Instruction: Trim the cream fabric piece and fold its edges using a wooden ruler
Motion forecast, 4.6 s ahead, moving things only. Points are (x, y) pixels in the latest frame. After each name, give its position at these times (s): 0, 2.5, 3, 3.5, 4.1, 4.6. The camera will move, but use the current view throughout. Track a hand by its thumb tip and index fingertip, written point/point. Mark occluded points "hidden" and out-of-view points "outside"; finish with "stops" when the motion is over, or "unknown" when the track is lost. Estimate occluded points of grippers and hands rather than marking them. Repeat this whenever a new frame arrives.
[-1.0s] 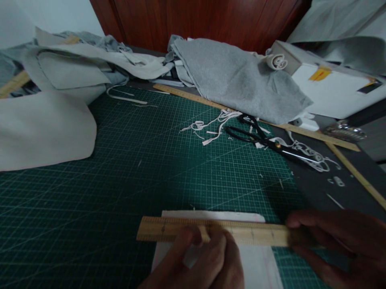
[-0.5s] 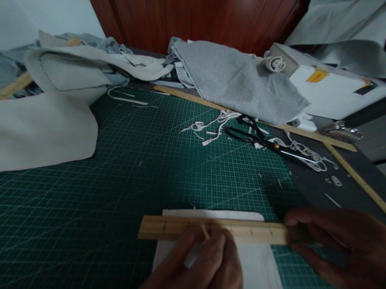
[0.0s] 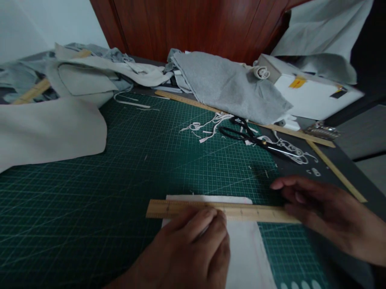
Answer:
wooden ruler: (236, 212) hidden (188, 213) (184, 213) (207, 214) (192, 212)
pink tailor's chalk: hidden (163, 199) (171, 200) (170, 199) (170, 191) (175, 197)
right hand: (286, 200)/(273, 186) (175, 196)/(169, 215) (180, 195)/(174, 213) (181, 196)/(174, 213) (172, 189)/(171, 201) (177, 195)/(175, 207)

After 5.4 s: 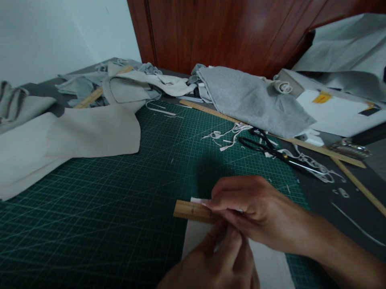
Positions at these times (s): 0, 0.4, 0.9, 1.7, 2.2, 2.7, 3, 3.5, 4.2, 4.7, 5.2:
wooden ruler: (211, 215) (210, 214) (210, 214) (212, 215) (229, 215) (212, 214) (213, 214) (250, 220) (237, 217) (236, 217) (252, 220)
pink tailor's chalk: (206, 202) (212, 205) (199, 195) (216, 205) (209, 200) (203, 196) (199, 193) (231, 197) (228, 205) (228, 207) (247, 210)
left hand: (253, 262)/(245, 247) (252, 265)/(246, 246) (250, 264)/(246, 250) (248, 263)/(244, 244) (249, 264)/(249, 239) (248, 264)/(245, 250) (247, 266)/(246, 250) (246, 264)/(248, 243) (249, 268)/(247, 246) (250, 269)/(247, 247) (251, 273)/(249, 245)
right hand: (221, 206)/(222, 229) (228, 209)/(229, 232) (205, 193)/(200, 204) (229, 209)/(223, 222) (242, 214)/(238, 228) (220, 203)/(222, 218) (203, 190)/(197, 197) (233, 192)/(226, 199) (235, 207)/(227, 215) (239, 208)/(232, 219) (262, 215)/(252, 226)

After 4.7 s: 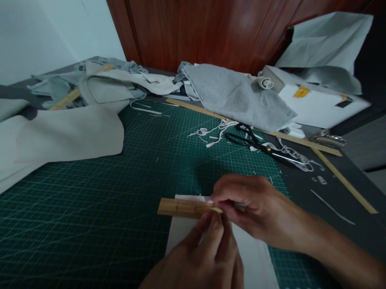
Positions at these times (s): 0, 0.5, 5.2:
wooden ruler: (221, 211) (236, 213) (236, 211)
pink tailor's chalk: (210, 201) (229, 203) (266, 193)
right hand: (222, 202)/(214, 213) (243, 207)/(233, 218) (275, 195)/(267, 196)

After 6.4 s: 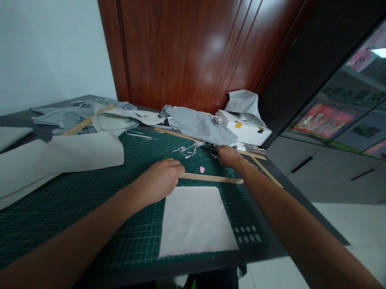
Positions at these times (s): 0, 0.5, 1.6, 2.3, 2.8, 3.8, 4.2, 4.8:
wooden ruler: (202, 177) (185, 166) (182, 161) stops
small cream fabric piece: (195, 218) (195, 218) (195, 218) (195, 218) (199, 219) (219, 203) (217, 191) (203, 168)
black tailor's scissors: (213, 149) (220, 152) (231, 162) (276, 179) (267, 178) (259, 169) (236, 162) (226, 146)
left hand: (176, 175)/(178, 182) (155, 161)/(159, 163) (227, 174)/(225, 168) (227, 194)/(224, 174) (199, 207)/(202, 176) (226, 192)/(219, 181) (222, 175)/(214, 166) (206, 170)/(204, 159)
right hand: (216, 159)/(216, 153) (221, 155)/(223, 149) (235, 166)/(239, 154) (261, 183)/(260, 177) (265, 198)/(259, 179) (244, 188)/(242, 171) (230, 178)/(223, 169) (216, 166)/(217, 149)

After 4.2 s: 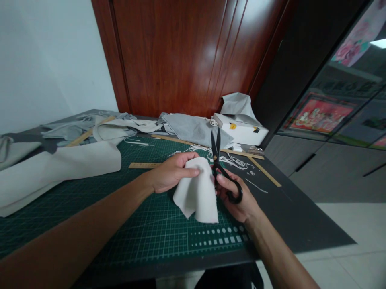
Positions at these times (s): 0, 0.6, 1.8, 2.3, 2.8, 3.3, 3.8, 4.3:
small cream fabric piece: (198, 189) (189, 170) (171, 124) (167, 118) (172, 123) stops
black tailor's scissors: (216, 161) (210, 148) (196, 166) (191, 170) (195, 168) stops
left hand: (206, 174)/(201, 167) (193, 171)/(193, 161) (180, 113)/(184, 111) (177, 108)/(180, 105) (184, 114)/(182, 110) stops
right hand: (214, 177)/(211, 170) (203, 166)/(206, 150) (187, 184)/(187, 172) (179, 198)/(183, 177) (181, 193)/(187, 174) stops

